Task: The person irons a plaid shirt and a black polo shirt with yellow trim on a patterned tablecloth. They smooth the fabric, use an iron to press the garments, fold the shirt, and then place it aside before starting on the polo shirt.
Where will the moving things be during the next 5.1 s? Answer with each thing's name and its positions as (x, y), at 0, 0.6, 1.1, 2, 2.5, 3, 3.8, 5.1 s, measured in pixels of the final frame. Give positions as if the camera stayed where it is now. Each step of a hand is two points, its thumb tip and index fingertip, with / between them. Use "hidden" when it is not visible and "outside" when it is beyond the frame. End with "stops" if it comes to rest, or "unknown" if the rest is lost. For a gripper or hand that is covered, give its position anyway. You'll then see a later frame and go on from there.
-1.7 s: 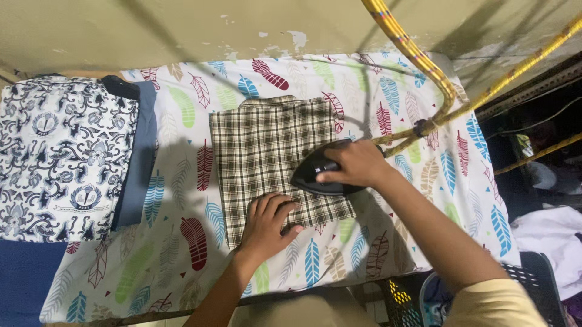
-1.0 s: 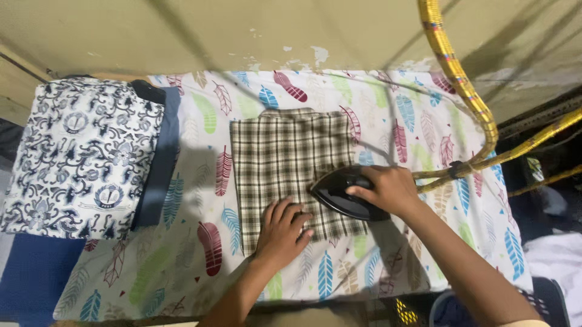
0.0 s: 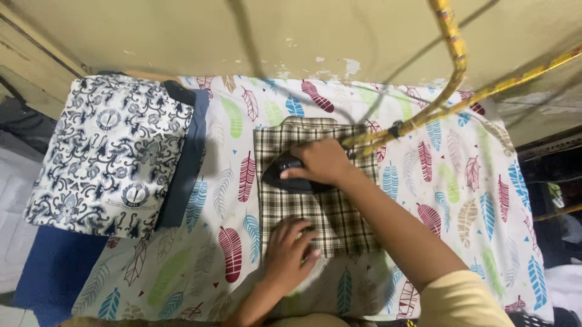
black iron: (298, 173) (302, 172) (315, 229) (363, 209) (291, 200) (291, 143) (345, 217) (416, 118)
left hand: (318, 254)/(315, 235) (279, 266)/(269, 253) (278, 267)/(269, 253) (275, 256)/(262, 251) (274, 254)/(262, 260) (275, 251)/(263, 260) (285, 248)/(271, 237) (323, 246)/(332, 218)
right hand: (283, 179)/(297, 156) (281, 174)/(296, 157) (310, 263)/(320, 228) (360, 217)/(371, 196) (272, 213)/(293, 190) (263, 125)/(290, 122) (336, 231)/(353, 207) (426, 105)/(438, 93)

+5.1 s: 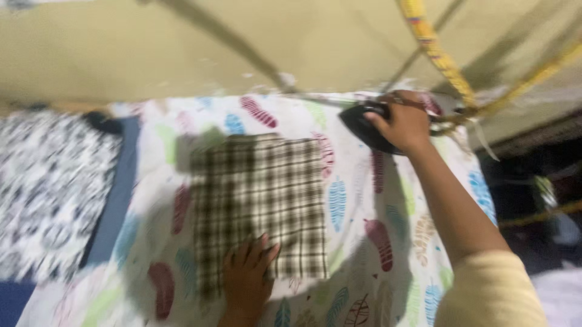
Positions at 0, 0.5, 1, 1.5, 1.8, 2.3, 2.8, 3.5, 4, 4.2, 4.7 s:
black iron: (375, 126) (391, 122) stops
folded plaid shirt: (260, 211) (256, 213) (217, 256) (45, 161) (66, 178) (49, 180) (53, 184) (53, 184) hidden hidden hidden
left hand: (271, 274)/(277, 244) (248, 270)/(249, 243) outside/(182, 307) outside (4, 242)/(22, 221) (29, 262)/(28, 236) (126, 288)/(121, 258) (225, 324)/(230, 287) (269, 309)/(269, 269) (294, 313)/(283, 288) outside
right hand: (368, 116)/(381, 102) (298, 256)/(285, 249) (205, 212)/(197, 210) (126, 144)/(130, 153) (125, 133)/(130, 147) (95, 139)/(107, 140) (206, 255)/(209, 227) (230, 312)/(230, 283) outside/(274, 324) outside outside

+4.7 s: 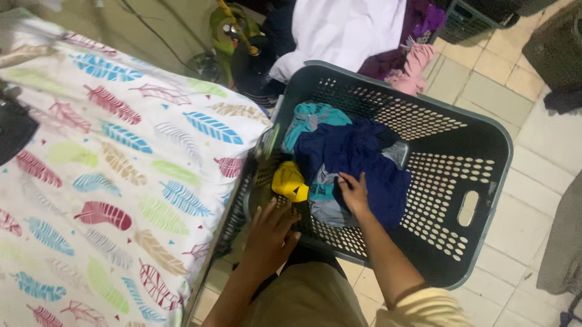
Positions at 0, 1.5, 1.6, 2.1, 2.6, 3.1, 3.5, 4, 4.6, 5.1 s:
black and yellow polo shirt: (289, 182) (289, 182) (289, 182) (305, 174) (351, 192) (247, 220) outside outside outside outside
left hand: (298, 234)/(296, 216) (306, 219)/(302, 207) (307, 217)/(305, 204) (304, 215)/(303, 203) (336, 231)/(321, 180) (239, 224)/(243, 200) outside outside outside outside
right hand: (338, 178)/(341, 171) (356, 187)/(358, 170) (320, 181)/(321, 170) (310, 181)/(311, 166) (366, 178)/(362, 171) (303, 243)/(303, 187) (198, 268)/(203, 229) outside outside outside

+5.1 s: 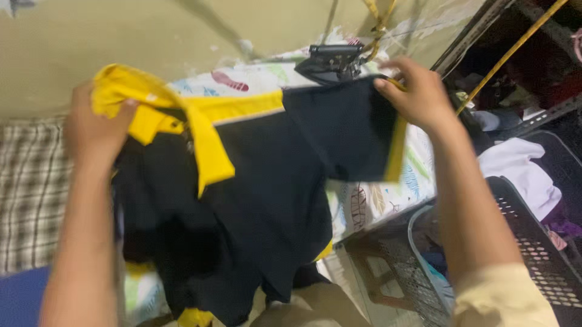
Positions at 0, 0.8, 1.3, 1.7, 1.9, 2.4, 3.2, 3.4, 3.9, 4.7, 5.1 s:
black and yellow polo shirt: (241, 191) (246, 199) (241, 198) (242, 203) (241, 202) (242, 200) (249, 198) (253, 193) (243, 201) (245, 196) (240, 189)
left hand: (135, 99)/(103, 80) (241, 222)/(230, 222) (252, 244)/(240, 244) (221, 234)/(216, 224) (238, 242)/(213, 212) (234, 247)/(227, 223) (256, 137)/(249, 134) (245, 125)/(240, 128) (227, 109)/(214, 104) (216, 116)/(211, 123) (194, 97)/(190, 101)
right hand: (378, 87)/(386, 67) (348, 192)/(355, 184) (326, 257)/(332, 257) (328, 259)/(342, 252) (325, 273)/(325, 267) (358, 281)/(354, 277) (364, 125)/(366, 126) (366, 115)/(369, 116) (344, 123)/(351, 117) (357, 119)/(352, 113) (336, 95)/(334, 85)

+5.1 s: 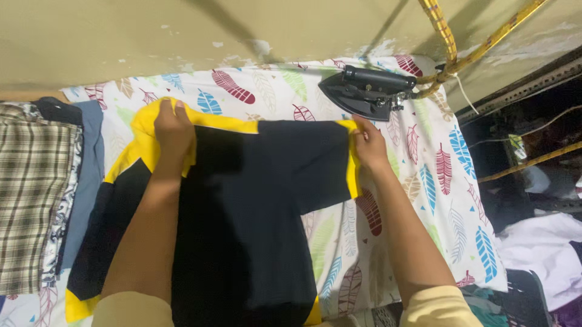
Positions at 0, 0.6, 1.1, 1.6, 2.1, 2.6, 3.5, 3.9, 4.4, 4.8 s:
black iron: (364, 93) (364, 93) (364, 93) (364, 93) (364, 93) (362, 102) (309, 145) (291, 137) (320, 188) (327, 176)
black and yellow polo shirt: (218, 213) (215, 219) (206, 212) stops
left hand: (180, 101)/(175, 104) (295, 172)/(291, 148) (294, 173)/(284, 138) (274, 155)/(264, 125) (276, 156)/(264, 125) (275, 153)/(264, 123) (236, 144)/(232, 124) (238, 142)/(233, 125) stops
right hand: (353, 131)/(353, 117) (358, 194)/(367, 172) (315, 157)/(330, 135) (315, 155)/(334, 130) (335, 158)/(352, 130) (352, 90)/(367, 80) (291, 148)/(305, 131) (263, 121)/(289, 119) (309, 211)/(326, 190) (312, 184)/(332, 166)

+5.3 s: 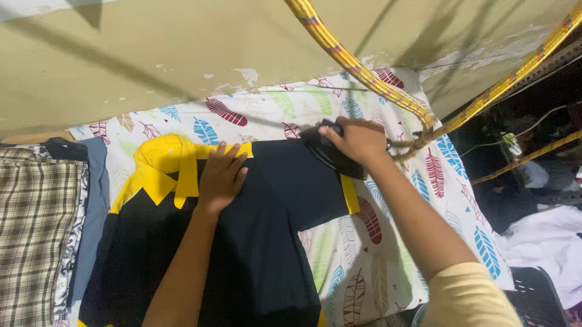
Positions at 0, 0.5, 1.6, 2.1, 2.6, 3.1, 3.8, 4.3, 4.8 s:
black iron: (338, 149) (291, 156) (341, 179) (337, 158) (329, 200) (293, 160) (318, 212) (346, 159) (326, 161)
left hand: (246, 169)/(245, 154) (244, 170)/(240, 151) (250, 174)/(242, 151) (249, 170)/(242, 151) (247, 172)/(239, 152) (246, 172)/(237, 149) (239, 169)/(231, 147) (268, 178)/(259, 154) (250, 173)/(240, 155)
right hand: (321, 131)/(341, 130) (263, 145)/(289, 140) (324, 169)/(343, 161) (325, 159)/(335, 143) (322, 222)/(334, 197) (268, 152)/(294, 147) (308, 240)/(323, 212) (325, 141)/(347, 139) (310, 163)/(320, 146)

